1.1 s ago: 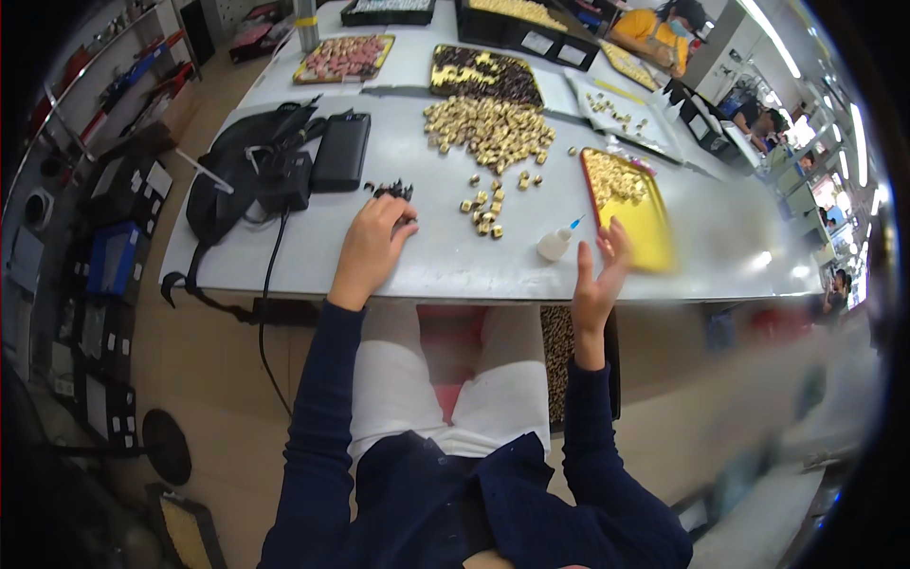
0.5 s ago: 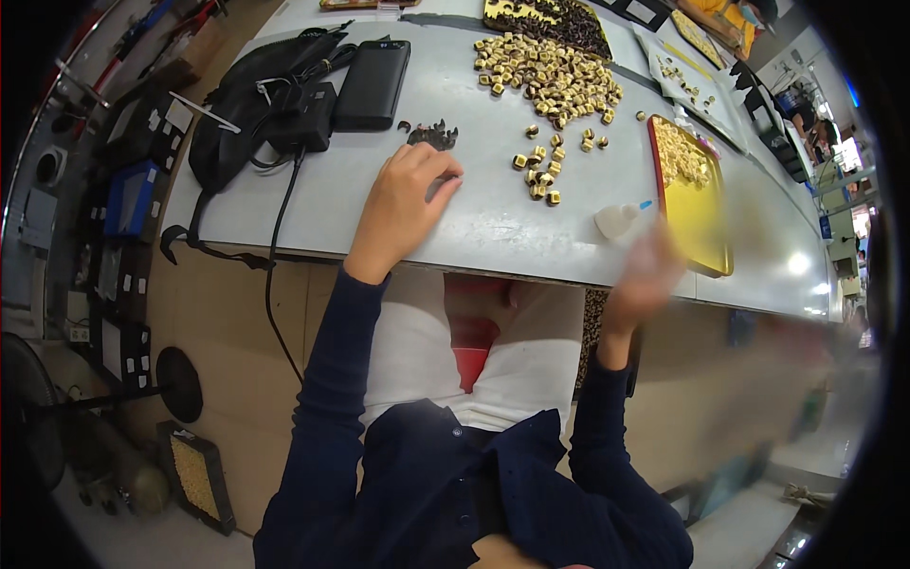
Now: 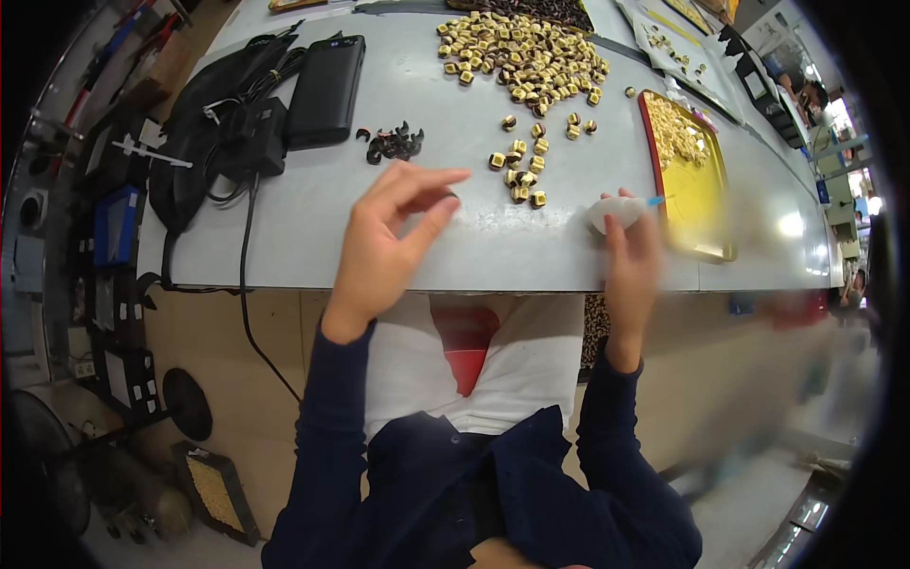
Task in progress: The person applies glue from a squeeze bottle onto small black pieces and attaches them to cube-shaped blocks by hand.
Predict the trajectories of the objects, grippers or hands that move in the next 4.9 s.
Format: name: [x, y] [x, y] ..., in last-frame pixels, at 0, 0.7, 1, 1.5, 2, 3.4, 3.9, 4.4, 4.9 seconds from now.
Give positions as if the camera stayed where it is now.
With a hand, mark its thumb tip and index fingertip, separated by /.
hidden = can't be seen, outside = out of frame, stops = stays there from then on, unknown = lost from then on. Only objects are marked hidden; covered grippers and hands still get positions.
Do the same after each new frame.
translucent glue bottle with blue nozzle: [617, 213] [641, 239] [638, 233] [633, 233] [633, 230] [643, 227] [621, 201] [609, 202] [609, 202]
small curved black piece: [452, 196] [524, 251] [534, 263] [537, 273] [538, 275] [535, 271] [521, 276] [529, 271] [530, 268]
left hand: [454, 205]/[457, 189] [533, 269]/[534, 233] [537, 278]/[542, 242] [543, 285]/[543, 252] [546, 291]/[548, 254] [545, 293]/[542, 255] [526, 290]/[533, 259] [535, 283]/[543, 254] [532, 282]/[538, 257]
right hand: [610, 217]/[623, 193] [683, 237]/[645, 207] [678, 238]/[637, 211] [667, 232]/[629, 216] [667, 229]/[627, 220] [674, 231]/[638, 222] [606, 216]/[637, 194] [693, 173]/[699, 166] [674, 152]/[683, 152]

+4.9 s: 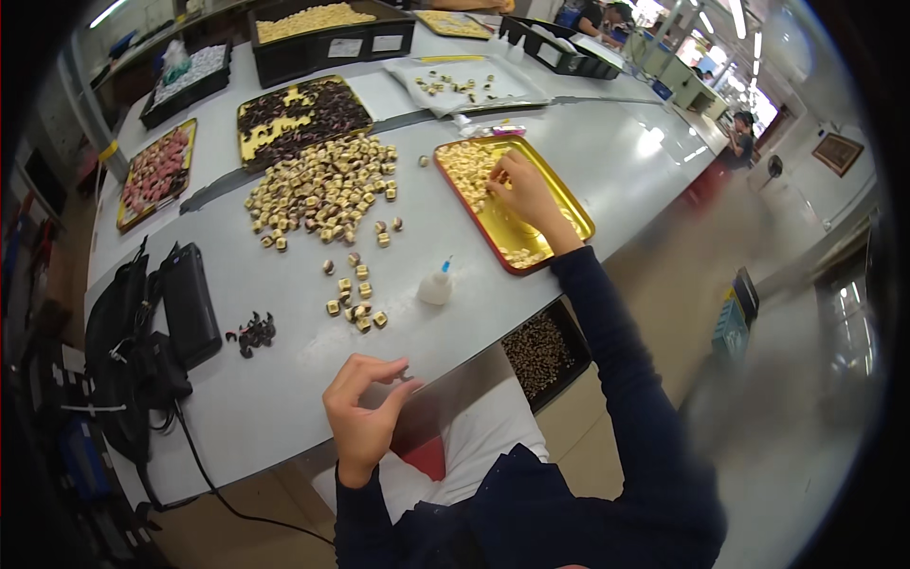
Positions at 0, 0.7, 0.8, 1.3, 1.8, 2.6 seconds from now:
small cream cube block: hidden [417, 365] [414, 370] [421, 378] [380, 315] hidden
left hand: [413, 384]/[404, 366] [412, 384]/[396, 360] [412, 384]/[396, 361] [420, 391]/[406, 366] [379, 464]/[386, 455] [367, 363]/[354, 354]
right hand: [490, 185]/[498, 180] [425, 370]/[417, 354] [417, 373]/[408, 358] [423, 378]/[416, 365] [382, 319]/[370, 305] [473, 394]/[463, 391]

